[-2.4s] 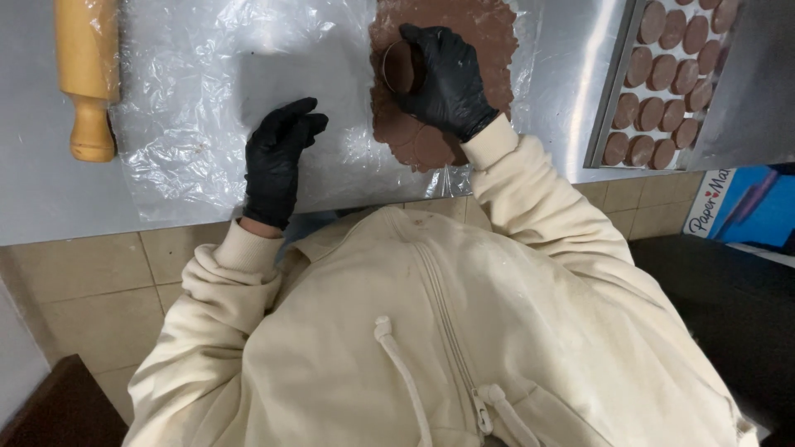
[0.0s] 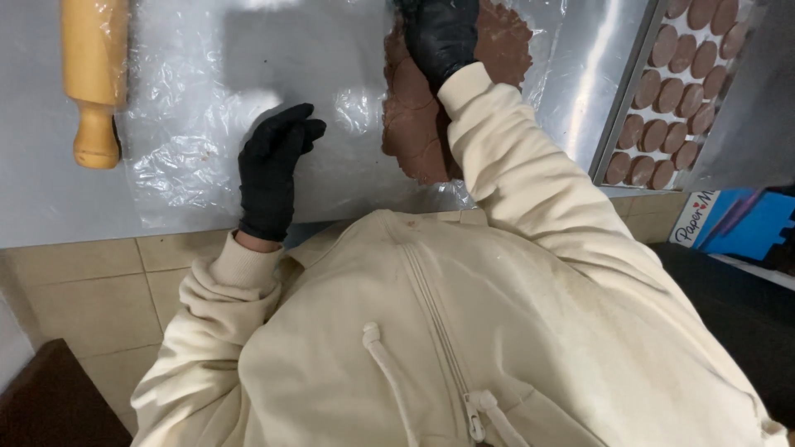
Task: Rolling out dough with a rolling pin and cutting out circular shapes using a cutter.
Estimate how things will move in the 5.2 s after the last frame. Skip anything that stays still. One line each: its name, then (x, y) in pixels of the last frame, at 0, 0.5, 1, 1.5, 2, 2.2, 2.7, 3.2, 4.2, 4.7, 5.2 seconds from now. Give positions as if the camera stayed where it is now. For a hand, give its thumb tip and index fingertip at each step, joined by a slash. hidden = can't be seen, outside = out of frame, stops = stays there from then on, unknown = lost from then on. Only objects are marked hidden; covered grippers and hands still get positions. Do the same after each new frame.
round metal cookie cutter: hidden hidden (425, 43) (421, 27) (419, 26) (420, 27) (429, 37) (462, 30) hidden hidden hidden
left hand: (295, 128)/(307, 110) (308, 121)/(319, 100) (394, 26)/(394, 20) (404, 25)/(398, 10) (410, 17)/(395, 9) (410, 15)/(399, 10) (411, 23)/(405, 16) (413, 8)/(410, 3) (288, 83)/(296, 68) (290, 92)/(296, 72) (300, 93)/(310, 77)

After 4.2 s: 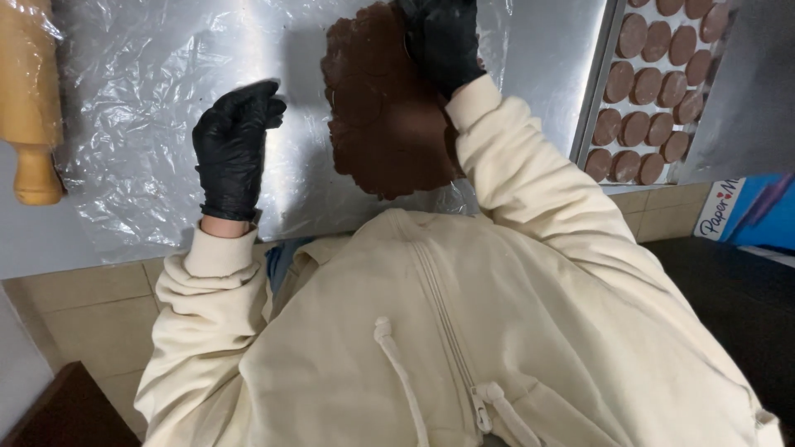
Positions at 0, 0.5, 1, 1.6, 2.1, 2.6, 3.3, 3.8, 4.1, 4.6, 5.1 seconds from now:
round metal cookie cutter: hidden hidden hidden (432, 39) (439, 41) (454, 44) (438, 41) (430, 88) (478, 75) (427, 91) (422, 95)
left hand: (262, 100)/(269, 85) (264, 108)/(269, 89) (276, 109)/(284, 92) (298, 118)/(307, 100) (290, 133)/(301, 109) (295, 130)/(304, 110) (295, 130)/(304, 112) (298, 131)/(308, 108) (293, 129)/(304, 115) (302, 128)/(311, 112) (300, 127)/(309, 113)

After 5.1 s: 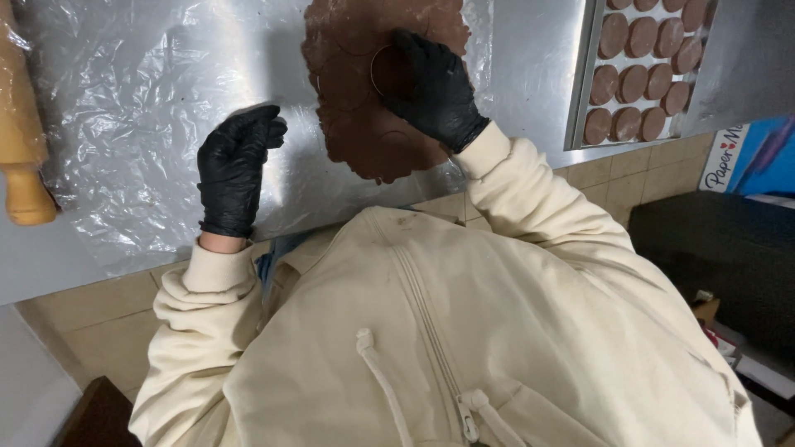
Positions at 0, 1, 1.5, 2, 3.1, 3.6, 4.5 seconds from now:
round metal cookie cutter: (393, 72) (392, 81) (392, 84) (392, 81) (383, 89) (403, 105) (421, 117)
left hand: (264, 124)/(272, 108) (255, 126)/(263, 107) (261, 126)/(273, 109) (381, 127)/(363, 78) (339, 122)/(333, 89) (313, 132)/(313, 111) (311, 130)/(315, 114)
right hand: (382, 80)/(387, 51) (352, 58)/(369, 2) (371, 47)/outside (412, 59)/(414, 52) (404, 72)/(416, 59) (418, 85)/(422, 76) (428, 94)/(431, 79)

